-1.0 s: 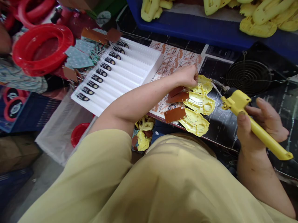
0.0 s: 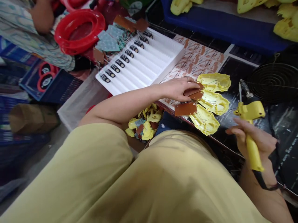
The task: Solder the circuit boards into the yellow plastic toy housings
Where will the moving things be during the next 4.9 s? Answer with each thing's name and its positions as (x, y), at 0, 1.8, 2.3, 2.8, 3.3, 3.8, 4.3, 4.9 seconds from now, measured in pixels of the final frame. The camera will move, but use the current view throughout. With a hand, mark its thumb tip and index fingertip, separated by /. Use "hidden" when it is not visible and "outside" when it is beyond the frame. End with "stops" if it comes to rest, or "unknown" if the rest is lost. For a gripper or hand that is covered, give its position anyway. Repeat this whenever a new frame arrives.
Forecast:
bunch of yellow housings with brown circuit boards: (207, 102) (137, 127) stops
yellow plastic toy housing: hidden hidden hidden hidden hidden hidden (287, 32) (213, 41)
yellow plastic toy housing: hidden hidden hidden hidden hidden hidden outside (237, 31)
yellow plastic toy housing: hidden hidden hidden hidden hidden hidden (281, 36) (211, 32)
yellow plastic toy housing: hidden hidden hidden hidden hidden hidden (267, 44) (197, 37)
left hand: (190, 101)/(202, 89) (149, 142)/(152, 140) (161, 121)/(166, 114) (141, 134)/(150, 128) (176, 87)/(179, 88) (296, 30)/outside (294, 43)/outside (217, 53)/(231, 39)

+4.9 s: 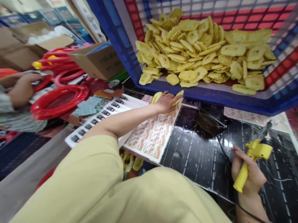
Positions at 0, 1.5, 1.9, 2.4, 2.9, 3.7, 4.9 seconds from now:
yellow soldering gun: (251, 158) (203, 157) (190, 147) (205, 154) stops
yellow plastic toy housing: (169, 99) (176, 152) (176, 147) (185, 154) (184, 154) (184, 154) (181, 162)
yellow plastic toy housing: (177, 97) (182, 134) stops
yellow plastic toy housing: (163, 98) (172, 125) (171, 123) (167, 132) (167, 132) (167, 132) (177, 122)
yellow plastic toy housing: (157, 98) (166, 132) (166, 132) (163, 143) (160, 134) (171, 113) (170, 109)
left hand: (173, 106)/(179, 96) (177, 123)/(169, 119) (175, 132)/(176, 115) (158, 144)/(170, 136) (156, 141)/(166, 126) (175, 120)/(179, 113) (175, 126)/(176, 113)
right hand: (233, 153)/(233, 151) (194, 165)/(191, 163) (181, 158)/(181, 153) (193, 164)/(192, 159) (191, 163)/(191, 159) (192, 163)/(190, 160) (191, 170)/(191, 162)

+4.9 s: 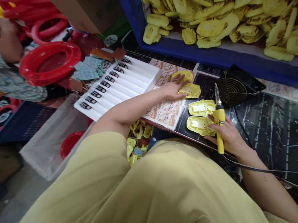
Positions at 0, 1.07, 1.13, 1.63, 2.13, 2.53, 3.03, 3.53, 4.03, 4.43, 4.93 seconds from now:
yellow soldering gun: (219, 123) hidden hidden hidden (221, 115) (201, 115) (211, 122) (212, 120) (226, 133) (239, 153) (226, 147)
yellow plastic toy housing: (200, 126) (193, 122) stops
brown circuit board: hidden (66, 86) (66, 86) (75, 82) (76, 73) (129, 97) (183, 121) (157, 129) hidden hidden hidden
left hand: (188, 96)/(188, 82) (139, 79)/(145, 76) (113, 77)/(120, 74) (78, 84)/(74, 85) (82, 69)/(84, 62) (178, 112)/(185, 115) (177, 105)/(178, 104) (181, 118)/(181, 119) (186, 117)/(188, 119) stops

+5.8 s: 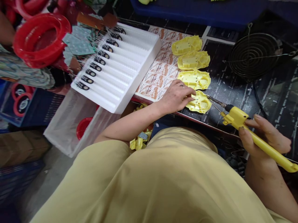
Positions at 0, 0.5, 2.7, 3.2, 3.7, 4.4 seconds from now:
yellow soldering gun: (249, 130) (236, 136) hidden (224, 76) (217, 94) (215, 95)
green circuit board: hidden hidden (77, 35) (115, 62) (172, 96) (171, 110)
left hand: (191, 97)/(192, 98) (191, 100)/(190, 104) (88, 36)/(82, 44) (112, 62)/(117, 60) (172, 96)/(179, 88) (186, 94)/(186, 96)
right hand: (234, 125)/(249, 116) (222, 130)/(226, 134) unknown

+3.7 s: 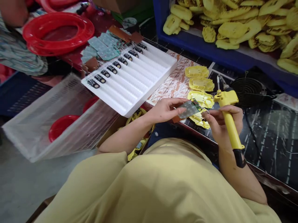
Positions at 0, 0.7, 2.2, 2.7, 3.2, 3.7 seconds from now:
yellow soldering gun: (228, 115) (227, 115) (262, 129) (239, 127) (246, 130) (246, 133)
green circuit board: (188, 110) (184, 122) (183, 94) stops
left hand: (192, 110)/(191, 104) (199, 110)/(199, 111) (200, 100)/(201, 103) stops
right hand: (204, 115)/(218, 112) (201, 120)/(211, 117) (249, 126)/(266, 115) (226, 124)/(231, 125) (233, 127)/(242, 123) (234, 128)/(239, 126)

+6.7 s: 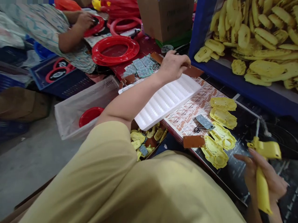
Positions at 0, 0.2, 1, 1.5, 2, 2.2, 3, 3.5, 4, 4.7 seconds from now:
yellow soldering gun: (262, 162) (259, 146) (262, 162) (291, 177) (264, 157) (263, 155) (271, 159) (268, 160) (272, 162) (274, 164)
brown circuit board: (193, 71) (219, 121) (246, 147) (205, 118) (205, 118) (206, 118) (207, 119) (208, 123) (210, 128) (213, 117)
left hand: (186, 69)/(190, 69) (212, 110)/(216, 115) (241, 113)/(244, 119) (218, 115)/(220, 114) (218, 117)/(220, 117) (217, 117)/(220, 118) (216, 116)/(220, 118) (219, 116)/(220, 117) (223, 118)/(226, 120) (225, 122)/(224, 123)
right hand: (241, 154)/(245, 148) (224, 144)/(234, 143) (238, 153)/(238, 155) (271, 161)/(290, 153) (251, 149)/(257, 148) (250, 147)/(253, 147) (255, 148)/(258, 148) (256, 149)/(267, 143) (260, 150)/(269, 144) (262, 153)/(263, 153)

